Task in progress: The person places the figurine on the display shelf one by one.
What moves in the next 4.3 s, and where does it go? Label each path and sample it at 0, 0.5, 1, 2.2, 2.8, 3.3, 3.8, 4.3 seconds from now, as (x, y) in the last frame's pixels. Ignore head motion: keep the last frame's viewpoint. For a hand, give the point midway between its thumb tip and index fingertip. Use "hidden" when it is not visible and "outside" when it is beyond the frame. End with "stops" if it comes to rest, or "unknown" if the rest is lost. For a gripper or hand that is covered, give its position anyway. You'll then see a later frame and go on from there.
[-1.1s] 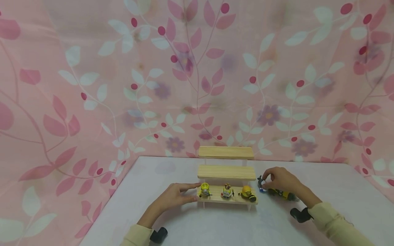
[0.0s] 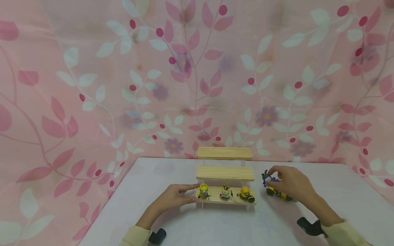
dark blue and white figurine: (267, 179) (264, 170) (247, 163) (216, 165) (207, 164) (204, 166) stops
right hand: (267, 182) (264, 174) (248, 166) (215, 167) (207, 166) (204, 167) stops

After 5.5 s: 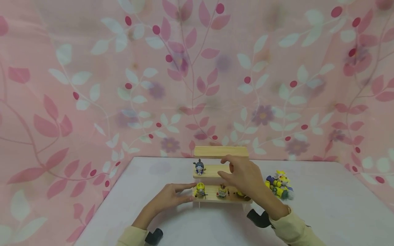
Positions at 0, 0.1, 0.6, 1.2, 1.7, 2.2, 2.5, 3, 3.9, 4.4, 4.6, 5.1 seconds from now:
yellow minion figurine in green outfit: (282, 193) (282, 193) hidden hidden hidden hidden hidden hidden hidden (274, 184) (273, 183) (266, 175)
right hand: (218, 170) (220, 171) (234, 171) (250, 174) (264, 181) (273, 188) (276, 191) (279, 193) (278, 193) (275, 188) (273, 186) (265, 177)

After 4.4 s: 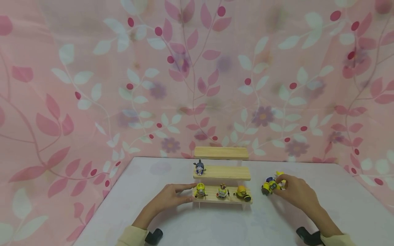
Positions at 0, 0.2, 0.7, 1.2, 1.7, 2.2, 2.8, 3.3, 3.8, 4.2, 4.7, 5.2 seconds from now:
yellow minion figurine in green outfit: (273, 185) (272, 184) (265, 176) (253, 169) (242, 165) (231, 163) (223, 164) (219, 165) (220, 167) stops
right hand: (275, 189) (273, 187) (265, 178) (253, 171) (241, 167) (230, 166) (222, 165) (218, 166) (219, 169) (220, 172) (224, 171) (233, 171)

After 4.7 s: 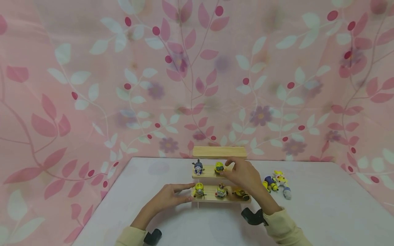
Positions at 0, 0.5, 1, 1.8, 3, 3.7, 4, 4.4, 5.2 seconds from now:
right hand: (222, 171) (232, 171) (242, 173) (258, 180) (263, 186) stops

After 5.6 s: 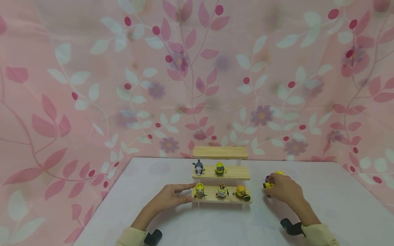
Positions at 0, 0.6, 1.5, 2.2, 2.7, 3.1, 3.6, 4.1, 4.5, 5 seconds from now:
yellow minion figurine in dark brown outfit: (268, 186) (269, 186) (267, 183) (262, 176) (255, 171) (249, 169) (243, 168) (238, 168) stops
right hand: (267, 189) (268, 190) (268, 186) (264, 177) (256, 173) (250, 170) (242, 168) stops

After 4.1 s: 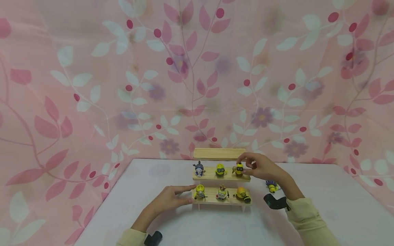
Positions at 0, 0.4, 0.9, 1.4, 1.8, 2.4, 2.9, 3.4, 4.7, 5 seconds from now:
right hand: (239, 169) (239, 169) (241, 170) (254, 172) (262, 177) (270, 184) (278, 189) (284, 193) (289, 198) (290, 195)

